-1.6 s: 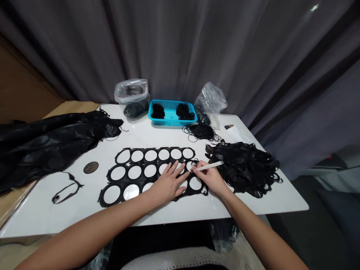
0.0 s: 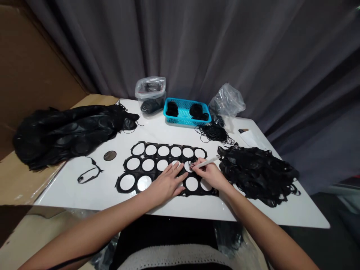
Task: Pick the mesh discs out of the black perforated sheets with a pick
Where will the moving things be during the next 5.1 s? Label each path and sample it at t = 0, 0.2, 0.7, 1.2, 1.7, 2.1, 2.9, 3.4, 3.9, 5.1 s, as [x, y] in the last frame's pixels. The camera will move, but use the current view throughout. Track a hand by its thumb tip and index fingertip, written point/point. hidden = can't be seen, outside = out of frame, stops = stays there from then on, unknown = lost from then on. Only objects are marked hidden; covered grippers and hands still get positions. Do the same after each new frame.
white pick tool: [206, 162] [204, 166] [199, 176] [215, 139] [190, 165] [190, 170] [186, 179] [203, 135] [175, 161] [177, 158]
right hand: [193, 167]/[198, 170] [192, 170]/[195, 174] [190, 175]/[191, 179] [202, 140]/[206, 145] [178, 171]/[182, 175] [177, 173]/[182, 177] [177, 178]/[176, 181] [191, 139]/[194, 142] [162, 171]/[164, 170] [163, 166]/[168, 168]

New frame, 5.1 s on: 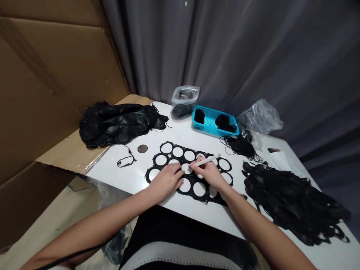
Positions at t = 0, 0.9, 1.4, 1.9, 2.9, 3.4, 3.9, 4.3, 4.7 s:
white pick tool: [205, 160] [214, 140] [206, 139] [185, 162] [198, 137] [172, 158] [172, 158] [169, 168] [203, 130]
bunch of thin black rubber rings: hidden hidden hidden hidden [186, 143] [162, 160] [161, 161] [159, 162] [189, 135]
left hand: [183, 178]/[185, 174] [179, 188]/[184, 177] [174, 188]/[175, 173] [172, 187]/[172, 175] [167, 187]/[169, 173] [162, 184]/[161, 171] [161, 183]/[162, 171] [161, 183]/[162, 171] [161, 180]/[159, 174]
right hand: [191, 165]/[195, 168] [205, 143]/[205, 146] [196, 145]/[198, 147] [174, 169]/[179, 172] [185, 140]/[191, 143] [161, 166]/[166, 167] [161, 166]/[165, 167] [160, 169]/[162, 174] [190, 133]/[194, 135]

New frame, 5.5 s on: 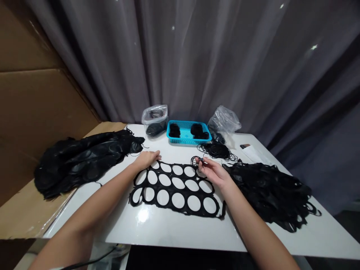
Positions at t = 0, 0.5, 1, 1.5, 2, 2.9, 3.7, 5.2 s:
black perforated rubber sheet: [176, 187] [175, 192] [175, 192] [176, 193] [168, 193] [168, 195] [169, 192] [169, 189]
white pick tool: [205, 162] [201, 170] [183, 178] [161, 186] [148, 192] [137, 215] [160, 195] [188, 179]
bunch of thin black rubber rings: [196, 162] [186, 177] [147, 186] [117, 195] [97, 203] [115, 211] [128, 213] [140, 200]
left hand: [160, 157]/[157, 158] [187, 185]/[197, 163] [149, 179]/[153, 168] [133, 202]/[130, 199] [113, 199]/[116, 191] [127, 221]/[131, 213] [140, 224]/[144, 211] [120, 190]/[146, 177]
right hand: [201, 159]/[206, 158] [191, 178]/[195, 177] [171, 184]/[176, 183] [143, 190]/[148, 194] [134, 198]/[136, 201] [131, 211]/[128, 214] [147, 203]/[147, 207] [177, 183]/[180, 184]

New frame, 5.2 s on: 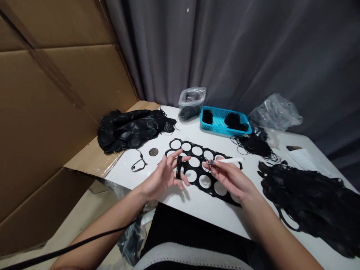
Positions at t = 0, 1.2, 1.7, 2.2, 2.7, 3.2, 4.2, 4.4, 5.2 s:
white pick tool: [226, 160] [236, 182] [261, 129] [265, 128] [214, 172] [205, 176] [206, 177] [204, 177] [228, 172]
bunch of thin black rubber rings: [179, 167] [214, 191] [254, 141] hidden hidden hidden hidden hidden hidden
left hand: [165, 154]/[183, 150] [212, 196]/[218, 182] [177, 150]/[179, 145] [175, 147]/[178, 144] [187, 191]/[189, 181] [186, 190]/[189, 183] [183, 191]/[189, 182] [183, 191]/[189, 183] [191, 193]/[199, 186]
right hand: [213, 161]/[214, 164] [221, 192]/[225, 198] [249, 140]/[254, 139] [259, 131]/[265, 133] [198, 176]/[200, 181] [191, 178]/[193, 182] [192, 179]/[193, 184] [192, 177]/[194, 182] [213, 173]/[211, 176]

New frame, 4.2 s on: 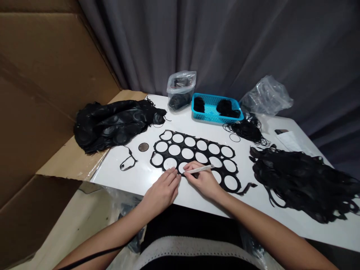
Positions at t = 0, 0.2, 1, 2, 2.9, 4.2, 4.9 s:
white pick tool: [199, 170] [197, 170] [221, 162] [246, 156] [232, 177] [276, 127] [233, 137]
left hand: [176, 186]/[182, 176] [176, 186]/[183, 177] [185, 187]/[193, 179] [188, 190]/[197, 181] [204, 193]/[212, 183] [203, 190]/[213, 183] [180, 130]/[177, 128]
right hand: [185, 173]/[186, 178] [185, 171]/[187, 176] [206, 165]/[204, 168] [235, 152]/[232, 155] [217, 178]/[220, 184] [260, 127]/[258, 129] [231, 138]/[229, 139]

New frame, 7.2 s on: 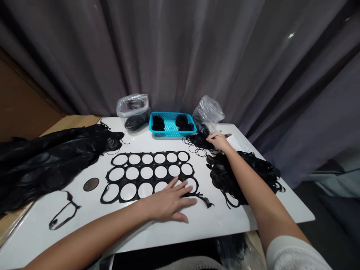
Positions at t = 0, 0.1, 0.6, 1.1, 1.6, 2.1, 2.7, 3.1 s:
white pick tool: [216, 135] [221, 134] [193, 153] [192, 159] [210, 136] [200, 169] [188, 165] [217, 162]
left hand: [189, 223]/[198, 201] [192, 219]/[201, 199] [183, 179]/[182, 169] [183, 181]/[183, 170] [182, 180]/[182, 171] [181, 190]/[186, 178] [181, 190]/[185, 178] [182, 197]/[188, 185]
right hand: [207, 136]/[211, 139] [209, 136]/[213, 139] [184, 158]/[184, 159] [184, 159]/[184, 162] [210, 137]/[208, 139] [188, 172]/[188, 175] [195, 170]/[192, 170] [206, 165]/[206, 169]

